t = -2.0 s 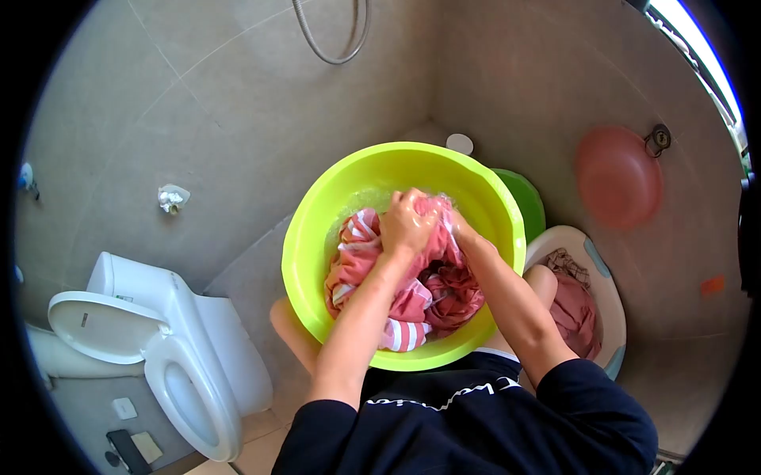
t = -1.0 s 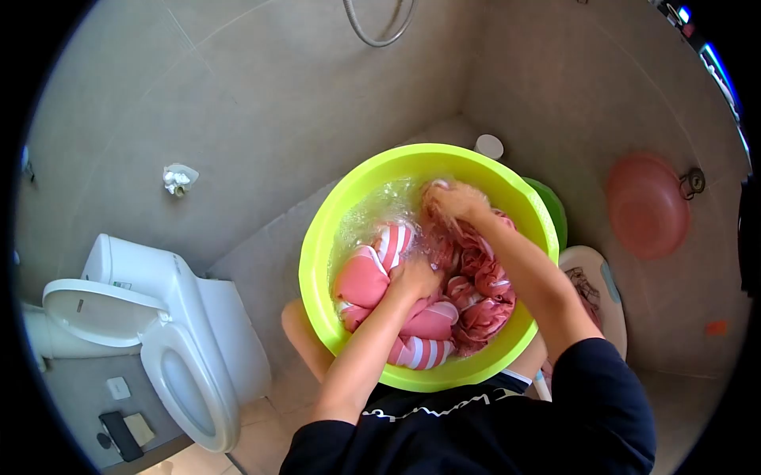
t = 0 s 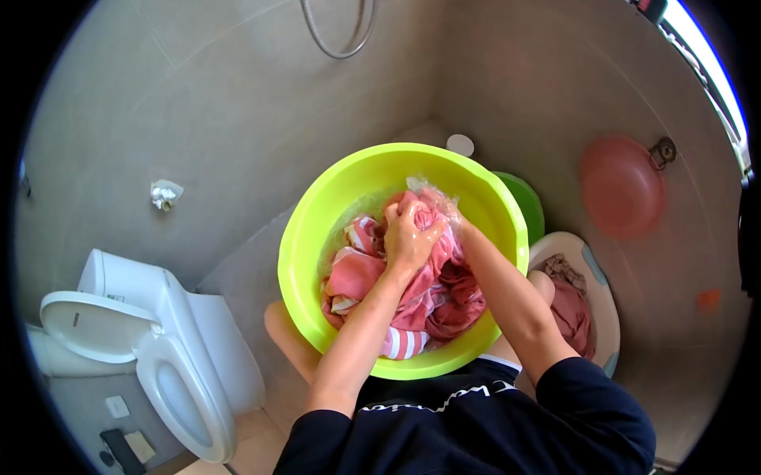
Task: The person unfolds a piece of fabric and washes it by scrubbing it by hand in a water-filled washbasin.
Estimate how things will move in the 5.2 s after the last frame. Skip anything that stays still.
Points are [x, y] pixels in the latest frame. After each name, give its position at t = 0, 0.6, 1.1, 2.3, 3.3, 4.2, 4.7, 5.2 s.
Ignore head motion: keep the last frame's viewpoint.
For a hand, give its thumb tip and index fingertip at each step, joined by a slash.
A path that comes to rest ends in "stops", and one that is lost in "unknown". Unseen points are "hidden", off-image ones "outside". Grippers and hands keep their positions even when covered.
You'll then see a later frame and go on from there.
pink and white striped fabric: [407, 271] [413, 266] [404, 278] [429, 259] [437, 250] [450, 198] [402, 267] [396, 275]
left hand: [437, 218]/[420, 206] [416, 268]/[381, 226] [431, 266]/[416, 234] [396, 237]/[381, 205] [403, 266]/[352, 205] [426, 36]/[464, 47] [378, 236]/[356, 182] [381, 232]/[373, 226]
right hand: [423, 191]/[410, 188] [452, 176]/[464, 160] [399, 196]/[403, 186] [510, 222]/[503, 208] [493, 199]/[482, 138] [509, 176]/[500, 139] [439, 209]/[429, 170] [416, 217]/[413, 202]

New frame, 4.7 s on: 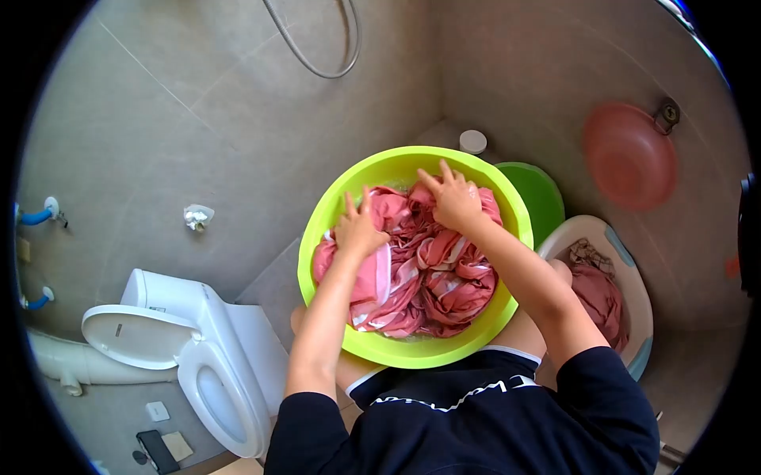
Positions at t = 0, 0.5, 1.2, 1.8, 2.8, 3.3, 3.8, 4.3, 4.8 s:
pink and white striped fabric: [409, 261] [411, 271] [436, 248] [416, 265] [417, 265] [420, 264] [413, 278] [418, 275] [420, 267]
left hand: [385, 235]/[361, 189] [393, 232]/[387, 227] [402, 243]/[406, 206] [396, 243]/[395, 200] [426, 202]/[411, 199] [427, 259]/[407, 229] [427, 247]/[413, 236] [420, 253]/[409, 247] [421, 239]/[413, 227]
right hand: [439, 204]/[425, 169] [425, 214]/[423, 201] [507, 185]/[500, 169] [450, 220]/[436, 191] [416, 206]/[413, 202] [439, 177]/[444, 172] [401, 204]/[402, 194] [420, 240]/[411, 227] [419, 197]/[421, 182]

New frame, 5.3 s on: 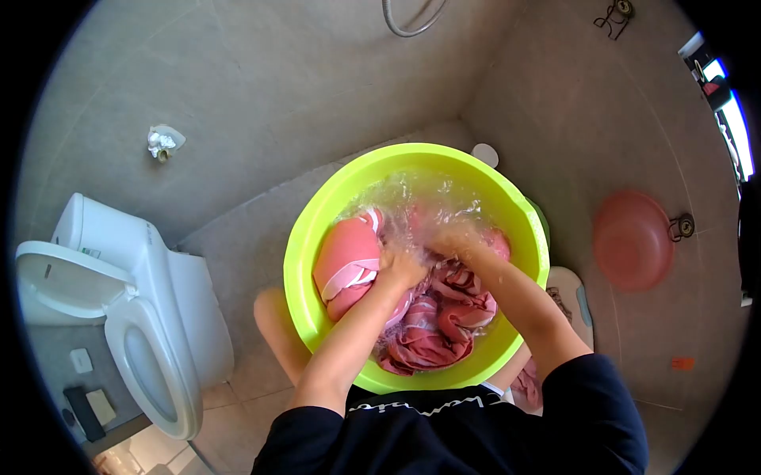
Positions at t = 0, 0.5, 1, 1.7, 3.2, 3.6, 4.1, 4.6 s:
pink and white striped fabric: [419, 291] [442, 282] [423, 278] [421, 280] [422, 282] [432, 284] [452, 299] [483, 314]
left hand: [429, 257]/[409, 237] [435, 288]/[427, 227] [412, 218]/[408, 176] [439, 236]/[434, 217] [462, 236]/[449, 213] [440, 211]/[428, 202] [425, 270]/[438, 230] [524, 257]/[509, 181]
right hand: [427, 237]/[424, 214] [539, 223]/[529, 196] [470, 233]/[489, 202] [462, 204]/[453, 198] [451, 199]/[437, 197] [485, 232]/[472, 233] [532, 284]/[523, 255] [521, 268]/[526, 192]

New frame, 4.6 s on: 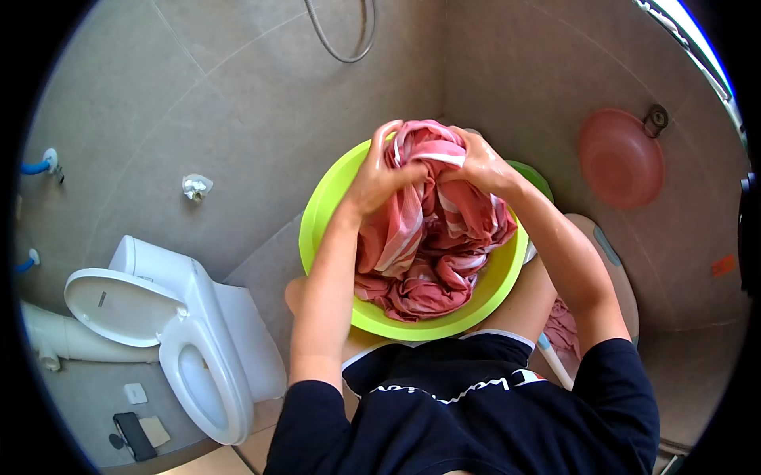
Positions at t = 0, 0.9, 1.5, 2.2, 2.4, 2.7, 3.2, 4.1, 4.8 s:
pink and white striped fabric: [426, 223] [435, 175] [412, 239] [416, 247] [417, 230] [425, 220] [417, 245] stops
left hand: [423, 161]/[407, 122] [345, 99]/[360, 92] [367, 205]/[354, 162] [401, 193]/[394, 173] [389, 176]/[387, 155] [374, 192]/[374, 166] [417, 234]/[407, 207] [433, 183]/[422, 178] [420, 240]/[411, 233]
right hand: [435, 174]/[425, 125] [509, 131]/[523, 91] [438, 201]/[430, 174] [431, 204]/[438, 193] [454, 185]/[452, 184] [478, 164]/[477, 150] [437, 216]/[432, 189] [423, 188]/[418, 187] [408, 205]/[410, 188]

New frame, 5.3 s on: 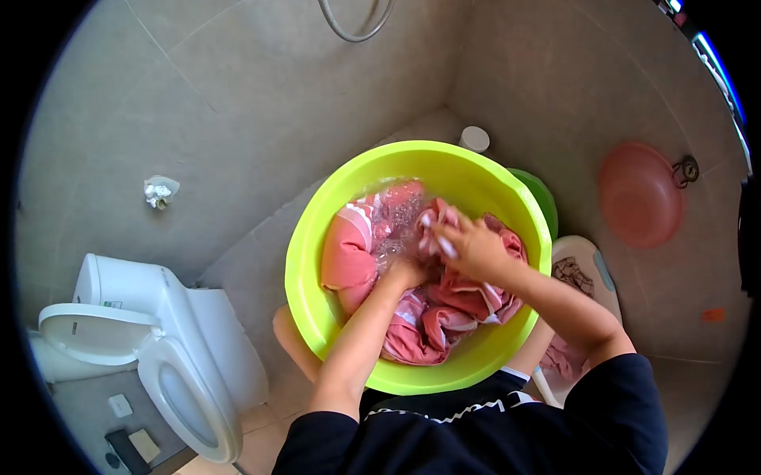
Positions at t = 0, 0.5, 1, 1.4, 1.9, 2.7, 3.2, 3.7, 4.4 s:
pink and white striped fabric: [419, 273] [421, 273] [441, 270] [440, 275] [440, 267] [422, 273] [422, 276] [442, 291] [457, 295]
left hand: [428, 269]/[421, 263] [423, 251]/[409, 223] [424, 238]/[410, 188] [493, 242]/[482, 189] [421, 248]/[394, 206] [435, 258]/[431, 245] [424, 254]/[421, 252] [405, 200]/[437, 200] [479, 273]/[492, 237]
right hand: [441, 250]/[435, 222] [432, 211]/[432, 202] [518, 194]/[502, 188] [474, 191]/[455, 191] [488, 181]/[487, 180] [442, 256]/[433, 227] [443, 204]/[443, 190] [463, 333]/[464, 303] [495, 274]/[496, 241]

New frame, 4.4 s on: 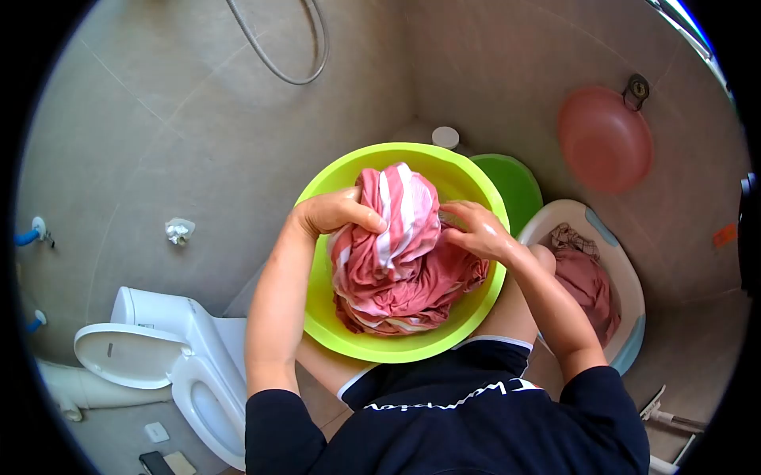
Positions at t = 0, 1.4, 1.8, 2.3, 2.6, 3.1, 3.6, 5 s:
pink and white striped fabric: [400, 252] [398, 264] [381, 253] [390, 264] stops
left hand: [385, 216]/[408, 194] [383, 269]/[372, 238] [338, 236]/[313, 205] [431, 280]/[398, 252] [423, 270]/[400, 252] [420, 263]/[414, 258] [426, 262]/[415, 254] [401, 228]/[396, 191]
right hand: [442, 234]/[437, 206] [415, 173]/[415, 171] [405, 165]/[403, 159] [401, 231]/[395, 196] [406, 218]/[406, 196] [410, 251]/[413, 226] [416, 214]/[424, 209] [409, 231]/[413, 200]

